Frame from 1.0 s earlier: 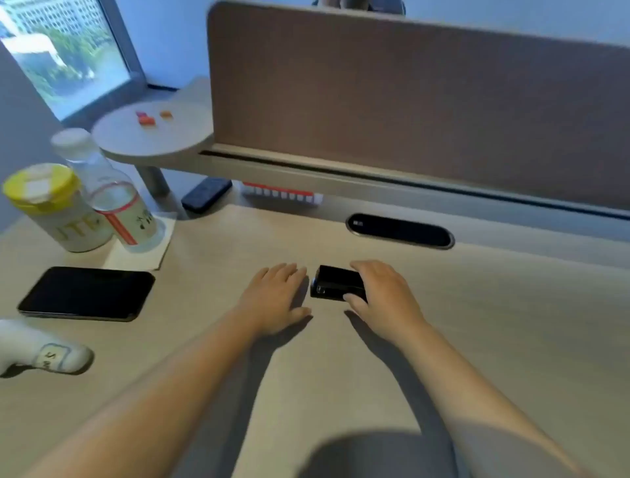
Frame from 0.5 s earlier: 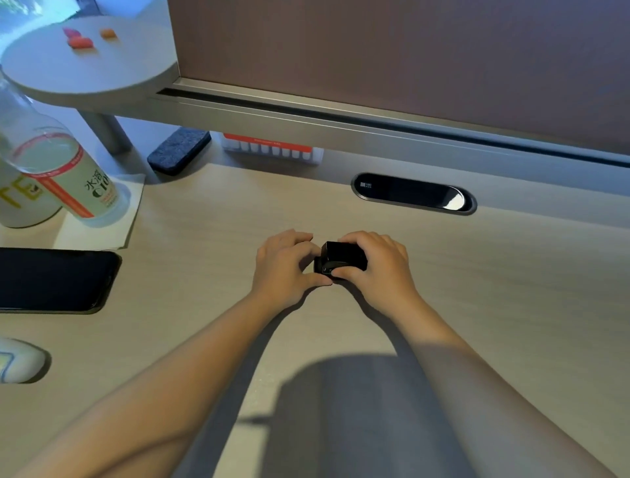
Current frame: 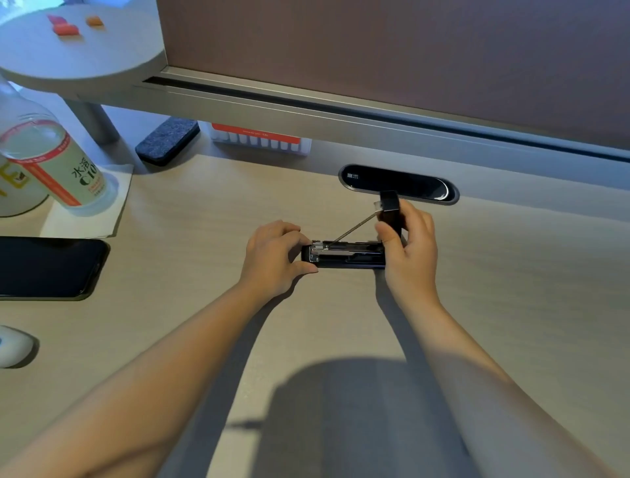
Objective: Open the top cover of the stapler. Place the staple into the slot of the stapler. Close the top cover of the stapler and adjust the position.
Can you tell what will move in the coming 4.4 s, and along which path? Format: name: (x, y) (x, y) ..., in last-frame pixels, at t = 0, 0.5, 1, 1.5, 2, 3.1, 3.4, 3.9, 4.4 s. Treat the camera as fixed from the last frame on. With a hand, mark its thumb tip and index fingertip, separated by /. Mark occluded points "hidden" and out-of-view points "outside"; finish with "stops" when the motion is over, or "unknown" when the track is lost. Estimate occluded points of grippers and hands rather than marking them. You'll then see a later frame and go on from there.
black stapler: (349, 252) (374, 266) (397, 307) (415, 373) outside outside outside (380, 477) outside
silver strip of staples: hidden (466, 430) (466, 430) (460, 429) outside hidden hidden hidden hidden
left hand: (315, 266)/(307, 242) (312, 283)/(304, 258) (335, 321)/(321, 295) (348, 382)/(332, 348) outside/(330, 445) outside/(331, 449) outside/(330, 448) (303, 454)/(300, 409) (305, 454)/(298, 417)
right hand: (378, 220)/(382, 197) (451, 248)/(445, 243) (430, 369)/(454, 337) (465, 439)/(468, 429) outside outside outside outside/(445, 447) outside/(533, 468)

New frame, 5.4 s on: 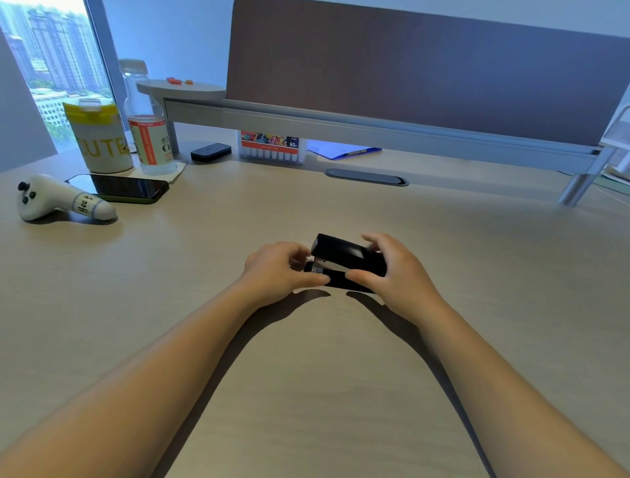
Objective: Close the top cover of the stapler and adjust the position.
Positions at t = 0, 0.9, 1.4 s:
black stapler: (345, 262) (352, 267) (350, 242)
left hand: (330, 275)/(319, 262) (335, 253)/(319, 248) (321, 248)/(313, 239)
right hand: (345, 266)/(357, 228) (373, 286)/(385, 264) (371, 256)/(383, 247)

